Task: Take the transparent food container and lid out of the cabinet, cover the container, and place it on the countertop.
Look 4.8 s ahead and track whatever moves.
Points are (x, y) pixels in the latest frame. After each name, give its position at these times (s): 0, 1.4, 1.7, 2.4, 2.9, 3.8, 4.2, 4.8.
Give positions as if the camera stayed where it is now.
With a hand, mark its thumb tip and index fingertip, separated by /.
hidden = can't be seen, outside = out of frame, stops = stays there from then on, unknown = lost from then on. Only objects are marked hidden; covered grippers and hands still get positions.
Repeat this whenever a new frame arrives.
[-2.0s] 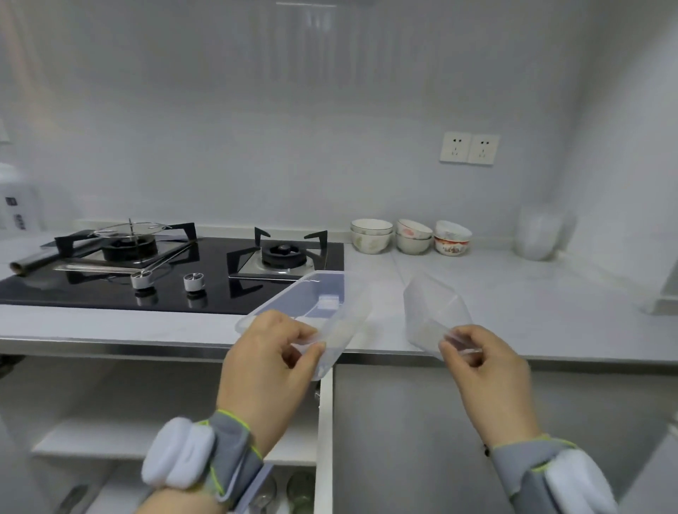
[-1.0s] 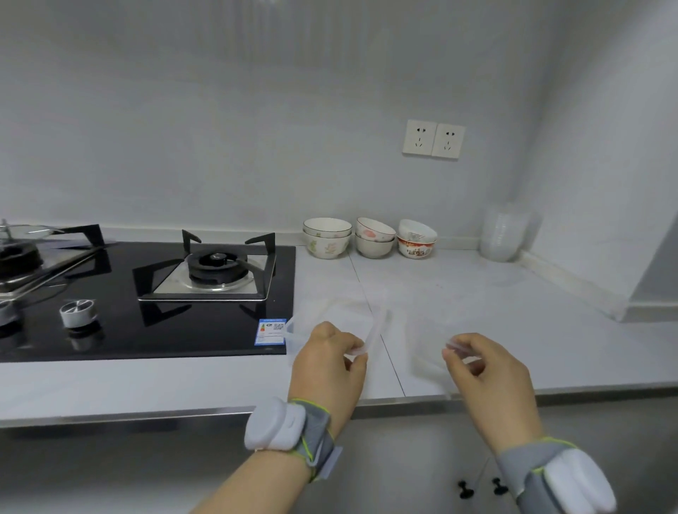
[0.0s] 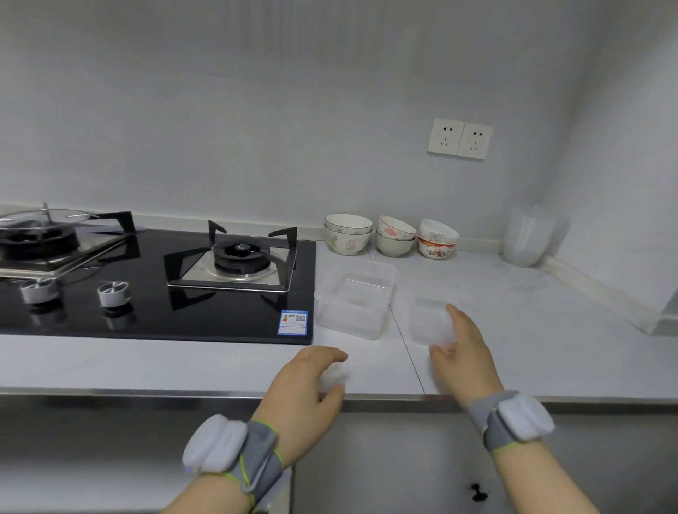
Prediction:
left hand: (337, 375)/(351, 344) outside outside outside outside outside outside outside
right hand: (436, 348)/(445, 308) outside outside outside outside outside outside outside

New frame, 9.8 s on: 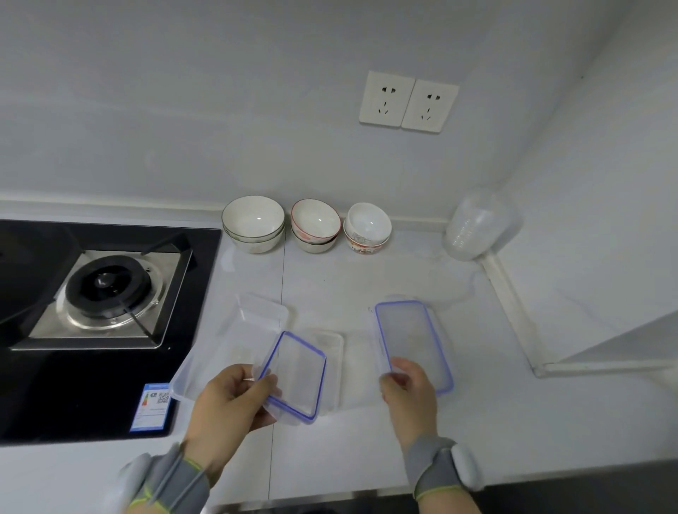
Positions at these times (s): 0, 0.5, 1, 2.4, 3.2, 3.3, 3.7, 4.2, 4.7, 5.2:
small blue-rimmed lid: (291, 376) (302, 371) (309, 349) (321, 363) (318, 362) (319, 361) (320, 360) (323, 356) (318, 358) (317, 358)
left hand: (271, 377)/(274, 379) (267, 356)/(277, 350) (284, 355)/(280, 352) (297, 385)/(294, 370) (298, 379)/(296, 373) (298, 378)/(300, 374) (300, 377)/(301, 384) (299, 365)/(291, 354) (285, 397)/(281, 401) (304, 394)/(286, 402)
right hand: (384, 380)/(389, 361) (333, 376)/(327, 362) (327, 369)/(324, 380) (342, 382)/(342, 374) (333, 364)/(346, 365) (331, 366)/(342, 368) (334, 375)/(347, 381) (338, 368)/(348, 371) (320, 339)/(324, 317) (320, 343)/(324, 321)

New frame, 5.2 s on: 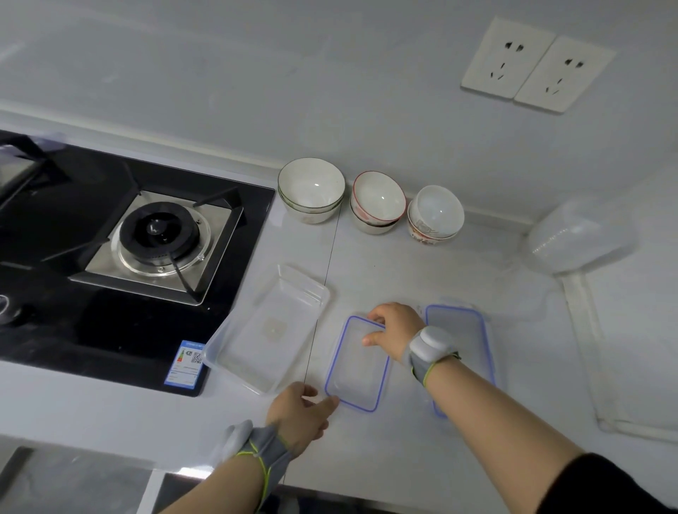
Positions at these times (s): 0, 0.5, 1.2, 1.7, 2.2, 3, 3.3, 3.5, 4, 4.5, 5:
large blue-rimmed lid: (462, 350) (462, 350) (462, 350) (471, 363) (465, 362) (427, 265) (262, 304) (220, 327) (245, 329) (251, 338) (250, 339)
left hand: (337, 393)/(316, 393) (350, 402)/(343, 340) (360, 385)/(352, 344) (374, 374)/(373, 348) (367, 370)/(369, 346) (317, 319)/(318, 319) (233, 300)/(242, 309) (206, 326)/(206, 319) (225, 314)/(213, 296) (234, 337)/(224, 331) (233, 342)/(229, 341)
right hand: (362, 339)/(369, 315) (362, 338)/(370, 316) (465, 357)/(477, 346) (476, 388)/(511, 383) (477, 394)/(496, 395) (458, 309)/(458, 298) (323, 344)/(323, 332) (285, 362)/(293, 358) (303, 348)/(312, 345) (303, 346)/(319, 348) (295, 339)/(316, 349)

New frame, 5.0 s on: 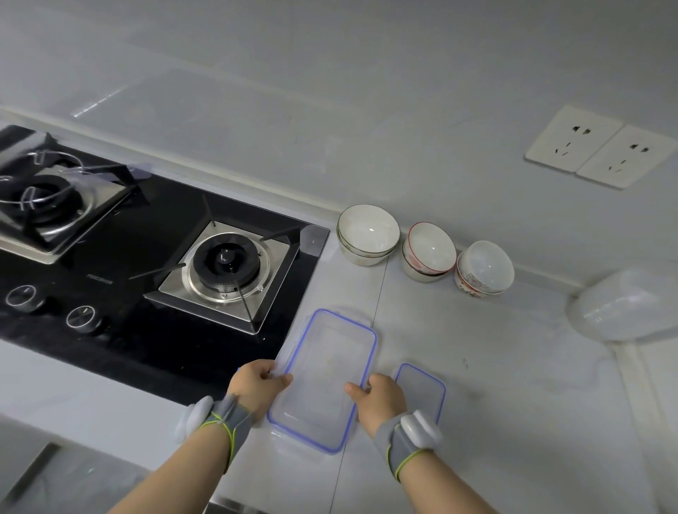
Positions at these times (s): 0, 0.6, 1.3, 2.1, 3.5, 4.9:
large clear food container: (322, 386) (322, 386) (322, 386) (322, 386) (324, 386) (339, 310)
large blue-rimmed lid: (323, 380) (324, 381) (325, 380) (322, 381) (325, 380) (338, 304)
left hand: (289, 376)/(284, 374) (289, 374)/(272, 350) (288, 372)/(285, 364) (263, 405)/(255, 388) (300, 426)/(307, 368) (364, 408)/(359, 369)
right hand: (346, 380)/(368, 394) (340, 384)/(356, 401) (343, 387)/(357, 399) (334, 344)/(346, 313) (334, 340)/(345, 307) (420, 421)/(453, 405)

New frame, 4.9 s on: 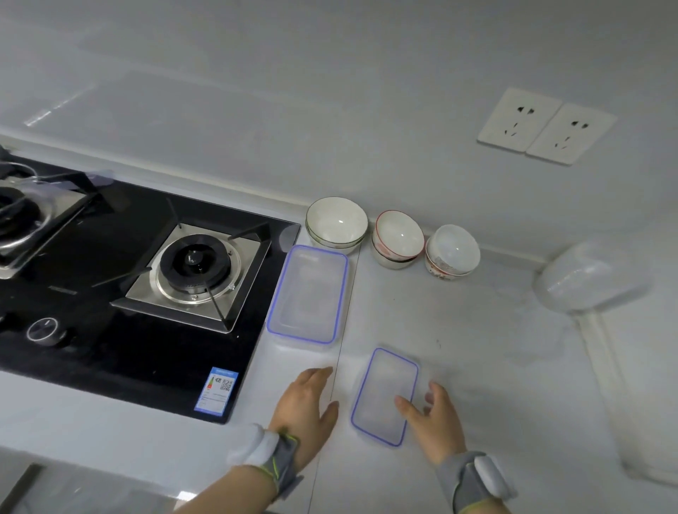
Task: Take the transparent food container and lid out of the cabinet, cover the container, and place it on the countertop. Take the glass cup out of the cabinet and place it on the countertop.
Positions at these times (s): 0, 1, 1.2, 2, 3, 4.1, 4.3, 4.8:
small clear food container: (385, 399) (325, 304) (311, 292) (308, 283) (310, 284) (310, 284) (310, 284) hidden
small blue-rimmed lid: (385, 396) (325, 299) (311, 288) (309, 280) (320, 272) stops
left hand: (337, 394)/(332, 357) (296, 319)/(290, 296) (282, 307)/(279, 286) (273, 304)/(267, 283) outside outside outside outside
right hand: (395, 402)/(428, 385) (336, 313)/(351, 303) (320, 303)/(336, 294) (328, 294)/(344, 286) outside/(303, 488) outside outside (74, 513)/(101, 500)

